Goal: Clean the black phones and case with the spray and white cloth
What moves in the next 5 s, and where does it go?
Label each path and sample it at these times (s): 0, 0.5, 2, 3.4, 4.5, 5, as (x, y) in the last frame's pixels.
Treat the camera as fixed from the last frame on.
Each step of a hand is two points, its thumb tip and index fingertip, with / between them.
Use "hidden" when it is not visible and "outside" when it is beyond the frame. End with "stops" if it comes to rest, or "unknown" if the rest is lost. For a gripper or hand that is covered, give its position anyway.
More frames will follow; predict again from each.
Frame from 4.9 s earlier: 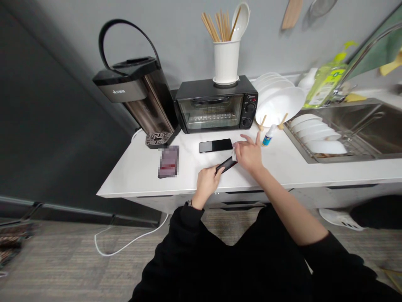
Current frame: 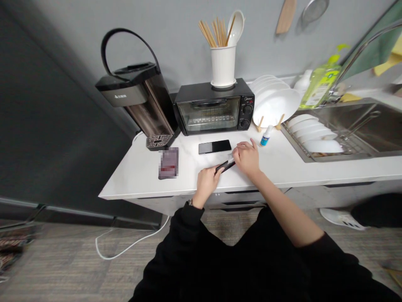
white cloth: (232, 157) (230, 159) (227, 160) (238, 153) (229, 160) (224, 162)
right hand: (234, 150)/(231, 157) (232, 152)/(230, 158) (229, 149)/(228, 154) (243, 143)/(237, 150) (230, 151)/(227, 156) (227, 153)/(224, 157)

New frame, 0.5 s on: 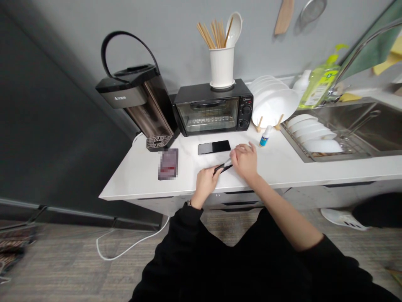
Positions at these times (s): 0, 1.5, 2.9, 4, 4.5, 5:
white cloth: (229, 159) (226, 160) (238, 153) (228, 160) (223, 161) (257, 148)
left hand: (220, 170)/(221, 169) (220, 168)/(219, 171) (221, 169)/(222, 169) (220, 167)/(219, 173) (219, 168)/(219, 176) (215, 158)/(212, 158)
right hand: (232, 152)/(229, 158) (229, 149)/(227, 154) (242, 143)/(237, 150) (229, 151)/(226, 155) (227, 153)/(224, 157) (267, 140)/(253, 149)

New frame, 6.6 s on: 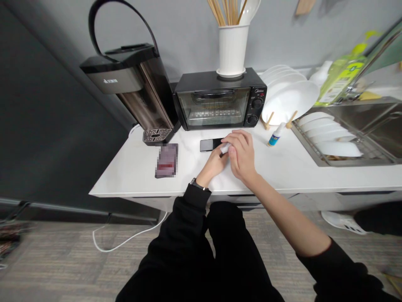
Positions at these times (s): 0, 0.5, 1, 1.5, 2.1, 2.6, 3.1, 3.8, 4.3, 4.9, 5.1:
white cloth: (225, 148) (227, 146) (235, 137) (229, 146) (234, 141) (238, 141) (223, 156) (234, 150) (223, 162) (229, 158) (234, 152)
right hand: (234, 145)/(223, 140) (233, 144)/(223, 145) (241, 136)/(228, 136) (236, 142)/(224, 137) (241, 140)/(231, 142) (243, 141)/(229, 142) (231, 147)/(222, 148) (236, 141)/(229, 150) (227, 149)/(224, 155) (235, 141)/(227, 150) (234, 140)/(227, 148)

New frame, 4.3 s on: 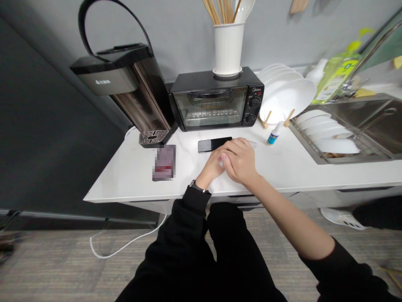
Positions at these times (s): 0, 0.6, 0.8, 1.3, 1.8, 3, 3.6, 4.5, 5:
white cloth: (222, 163) (228, 158) (233, 152) (228, 158) (236, 147) (241, 149) (243, 145) (238, 147) (251, 144)
right hand: (226, 149)/(223, 156) (234, 142)/(226, 151) (233, 140)/(226, 149) (231, 140)/(224, 149) (235, 136)/(226, 146) (241, 141)/(230, 149) (246, 136)/(232, 146) (243, 136)/(231, 132) (225, 154)/(219, 154)

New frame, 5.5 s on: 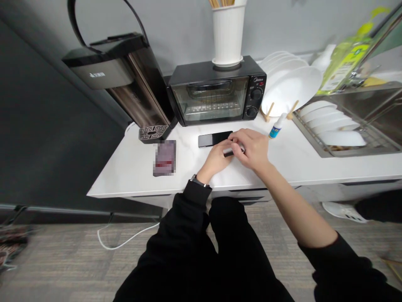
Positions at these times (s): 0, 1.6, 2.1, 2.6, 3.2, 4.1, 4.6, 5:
white cloth: (230, 149) hidden (234, 148) (230, 157) (236, 147) (229, 154) (241, 151) (226, 158)
right hand: (224, 149)/(224, 150) (222, 153)/(218, 148) (225, 143)/(218, 140) (220, 150)/(217, 146) (235, 137)/(223, 143) (236, 139)/(222, 143) (238, 133)/(222, 139) (232, 135)/(219, 139)

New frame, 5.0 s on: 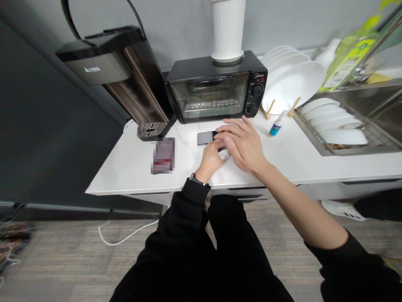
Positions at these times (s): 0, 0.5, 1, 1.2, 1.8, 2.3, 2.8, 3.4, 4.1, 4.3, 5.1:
black phone in a dark case: (225, 148) (232, 144) (229, 149) (231, 148) (234, 150) (228, 138) (218, 155) (225, 155) (231, 152) stops
white cloth: (225, 154) (246, 143) (232, 157) (244, 150) (246, 149) (254, 149) (271, 152) (236, 150) (232, 151) (225, 158) (211, 167)
left hand: (229, 147)/(235, 144) (230, 147)/(237, 144) (228, 150)/(234, 145) (228, 149)/(236, 142) (229, 150)/(236, 144) (213, 148)/(220, 136) (210, 157)/(213, 154) (217, 162)/(224, 155) (218, 164)/(224, 162) stops
right hand: (231, 130)/(218, 134) (238, 129)/(223, 134) (238, 136)/(221, 136) (245, 132)/(226, 132) (247, 137)/(226, 135) (251, 148)/(255, 132) (280, 142)/(277, 154) (229, 157)/(225, 151) (217, 173)/(219, 148) (215, 172)/(220, 148) (211, 179)/(216, 153)

